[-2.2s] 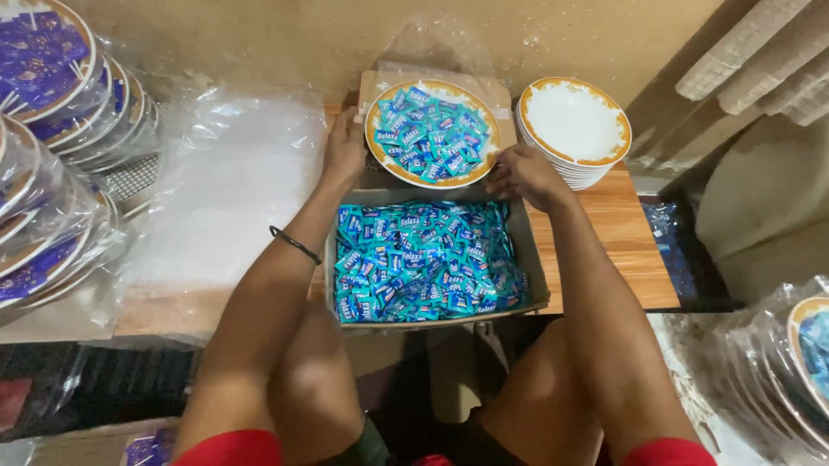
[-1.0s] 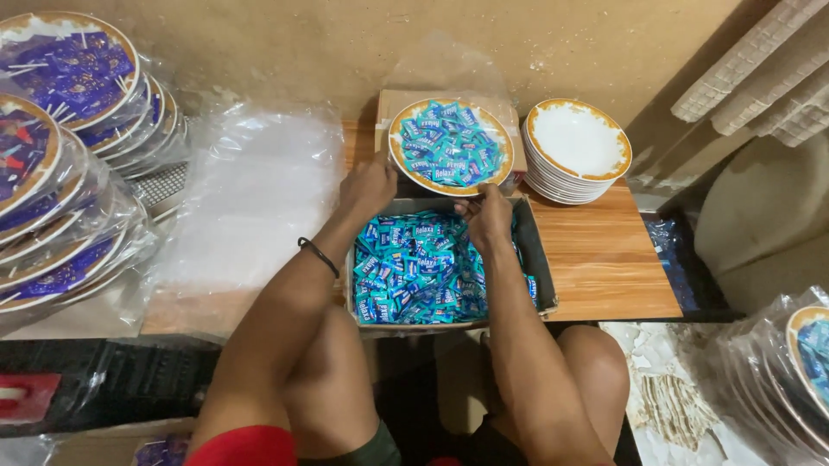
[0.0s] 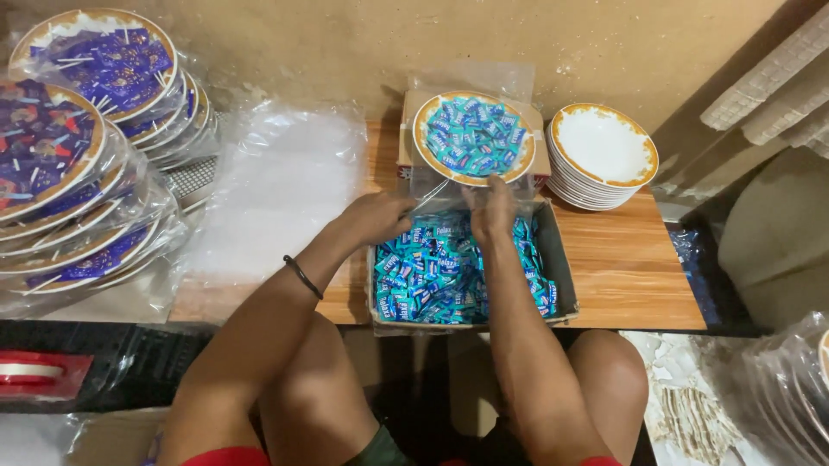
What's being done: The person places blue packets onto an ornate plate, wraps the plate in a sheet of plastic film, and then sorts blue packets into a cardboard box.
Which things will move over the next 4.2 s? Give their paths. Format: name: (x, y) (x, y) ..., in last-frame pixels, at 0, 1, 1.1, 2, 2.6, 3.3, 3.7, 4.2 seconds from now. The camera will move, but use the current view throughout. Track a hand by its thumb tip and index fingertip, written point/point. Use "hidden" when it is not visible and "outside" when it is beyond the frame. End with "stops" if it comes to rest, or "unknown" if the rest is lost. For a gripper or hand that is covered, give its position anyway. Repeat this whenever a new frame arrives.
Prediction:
gold-rimmed plate full of blue packets: (474, 138) (464, 129) (464, 129) (464, 129) (464, 138) (463, 169) (463, 176) (523, 165)
clear plastic film bag: (469, 145) (454, 172) (453, 175) (456, 179) (460, 184) (461, 185) (463, 181) (521, 165)
left hand: (404, 221)/(407, 218) (390, 253)/(397, 246) (392, 256)/(391, 247) (394, 178)/(388, 183) (390, 181)/(389, 190) (401, 205)/(399, 204) (397, 203)/(385, 195) (428, 174)/(437, 172)
right hand: (494, 171)/(498, 173) (504, 167)/(501, 164) (493, 185)/(502, 174) (515, 195)/(520, 206) (533, 191)/(530, 195) (529, 218)/(524, 213) (513, 203)/(514, 194) (563, 219)/(569, 181)

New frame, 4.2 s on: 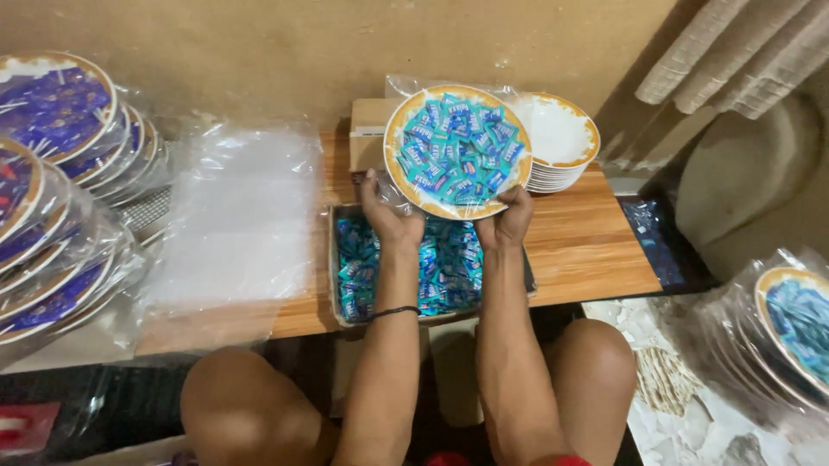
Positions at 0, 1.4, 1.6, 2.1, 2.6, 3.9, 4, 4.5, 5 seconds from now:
gold-rimmed plate full of blue packets: (457, 151) (820, 332) (812, 325) (813, 312) (810, 311) (820, 306) (797, 304) stops
clear plastic film bag: (456, 151) (817, 330) (811, 323) (813, 310) (812, 308) (821, 302) (797, 300) stops
white plate with ornate gold rim: (554, 129) (554, 129) (554, 129) (554, 129) (554, 129) (554, 129) (554, 129) (532, 117) (528, 114)
left hand: (369, 172)/(378, 169) (753, 290)/(770, 275) (745, 283)/(763, 270) (736, 272)/(763, 257) (739, 270)/(764, 255) (627, 192)/(620, 188) (586, 163)/(590, 158) (506, 129)/(491, 106) (501, 127)/(485, 92)
right hand: (501, 197)/(502, 161) outside outside outside outside outside (816, 255)/outside (557, 149)/(568, 149) (555, 141)/(571, 139)

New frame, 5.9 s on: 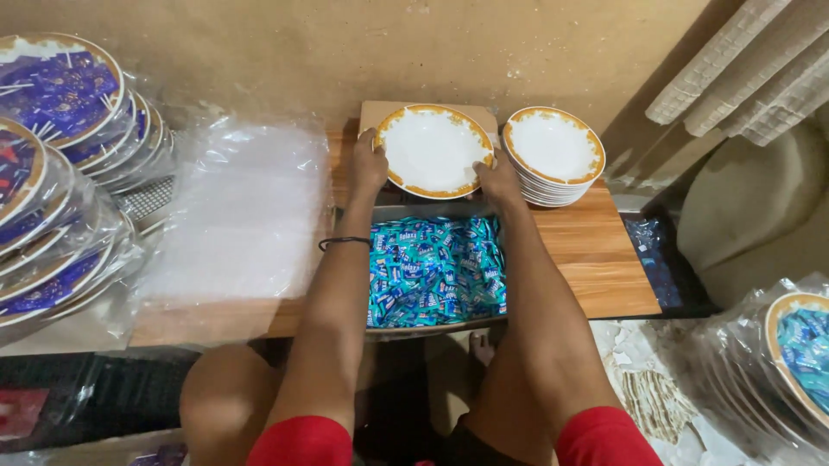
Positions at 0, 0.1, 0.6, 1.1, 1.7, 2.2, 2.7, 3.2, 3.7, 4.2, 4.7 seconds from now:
clear plastic film bag: (236, 223) (236, 223) (236, 223) (240, 218) (248, 228) (247, 231) (259, 206) (345, 44) (435, 52) (441, 51) (431, 52)
left hand: (380, 150)/(374, 132) (377, 150)/(371, 133) (264, 173)/(264, 172) (191, 245)/(183, 237) (229, 193)/(215, 188) (268, 191)/(238, 191) (181, 181)/(175, 165) (227, 10)/outside (369, 87)/(371, 88) (382, 101)/(372, 89) (388, 104)/(387, 111)
right hand: (469, 165)/(487, 151) (468, 165)/(484, 153) (351, 191)/(344, 181) (244, 270)/(252, 271) (264, 172)/(271, 176) (297, 192)/(300, 202) (313, 149)/(317, 142) (440, 29)/outside (486, 116)/(504, 81) (476, 116)/(489, 111) (483, 120)/(480, 118)

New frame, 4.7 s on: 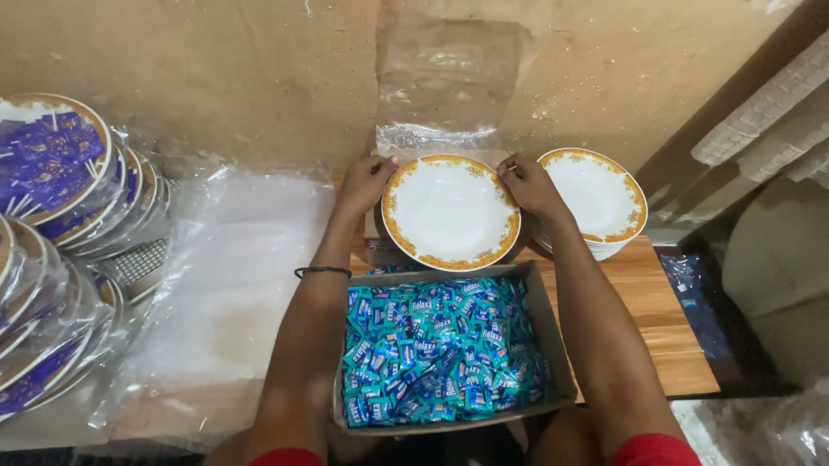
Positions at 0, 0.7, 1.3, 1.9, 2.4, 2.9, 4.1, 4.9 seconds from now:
white plate with ornate gold rim: (451, 212) (451, 212) (451, 212) (450, 195) (441, 228) (463, 207) (460, 216) (455, 215)
clear plastic film bag: (443, 97) (430, 97) (431, 120) (449, 161) (432, 210) (442, 190) (478, 132) (429, 134)
left hand: (396, 162)/(395, 167) (393, 171)/(395, 166) (386, 161)/(390, 160) (380, 184)/(381, 180) (379, 202)/(372, 204) (403, 212)/(394, 211) (384, 220)/(377, 194) (394, 222)/(372, 201)
right hand: (502, 175)/(499, 171) (494, 175)/(489, 165) (489, 172)/(489, 161) (513, 184)/(518, 174) (502, 220)/(502, 204) (520, 216)/(526, 208) (513, 242)/(520, 232) (509, 248)/(532, 216)

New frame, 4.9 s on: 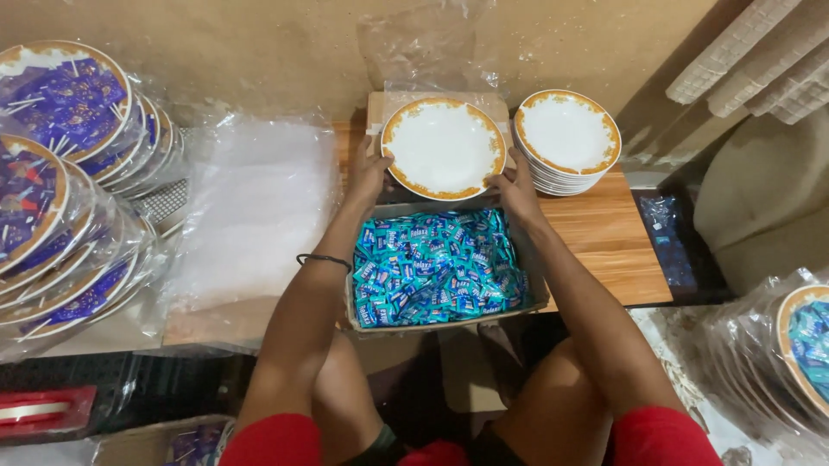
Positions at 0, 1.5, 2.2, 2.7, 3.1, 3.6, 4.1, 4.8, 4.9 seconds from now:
blue candy packet: hidden hidden (479, 217) (459, 181) (435, 165) (448, 145) stops
blue candy packet: hidden hidden (466, 218) (431, 182) (418, 165) (418, 165) (445, 155) (434, 151) (436, 152)
blue candy packet: hidden hidden (405, 221) (405, 221) (399, 212) (414, 179) (423, 166) (412, 143) (413, 143)
left hand: (387, 156)/(366, 138) (412, 237)/(418, 227) (395, 229)/(405, 220) (396, 223)/(405, 224) (393, 210)/(401, 205) (411, 185)/(413, 174) (422, 165)/(421, 162) (431, 180)/(428, 161) (430, 180)/(427, 151)
right hand: (491, 179)/(513, 150) (460, 236)/(453, 229) (475, 223)/(473, 220) (480, 182)/(461, 168) (446, 190)/(436, 171) (458, 174)/(451, 150) (461, 178)/(449, 160) (452, 184)/(447, 164) (455, 181)/(448, 157)

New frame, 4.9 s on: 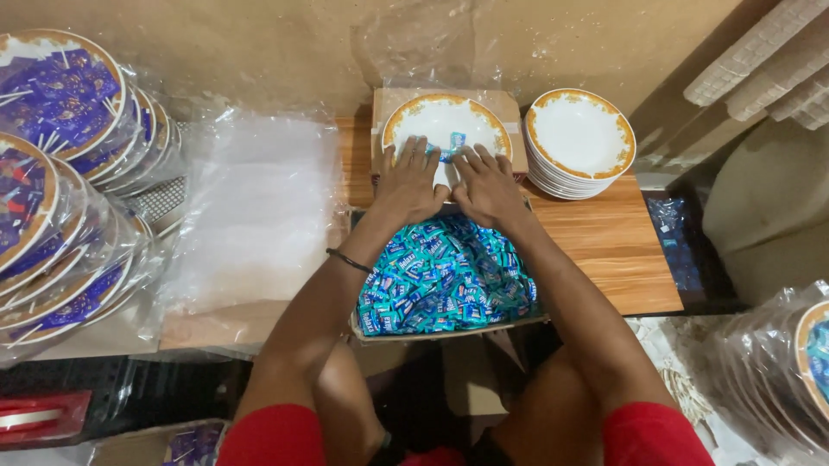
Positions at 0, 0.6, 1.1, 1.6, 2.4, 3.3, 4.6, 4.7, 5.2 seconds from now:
blue candy packet: hidden hidden hidden (476, 231) (472, 226) (469, 185) (454, 184) stops
left hand: (436, 186)/(434, 154) (422, 274)/(398, 250) (422, 266)/(427, 249) (404, 228)/(418, 218) (391, 240)/(405, 205) (407, 240)/(407, 223) (392, 252)/(405, 244) (393, 262)/(405, 253) (396, 257)/(406, 242)
right hand: (462, 186)/(455, 160) (486, 276)/(511, 275) (468, 250)/(460, 238) (481, 238)/(469, 231) (478, 234)/(465, 219) (486, 183)/(470, 172) (473, 193)/(473, 181) stops

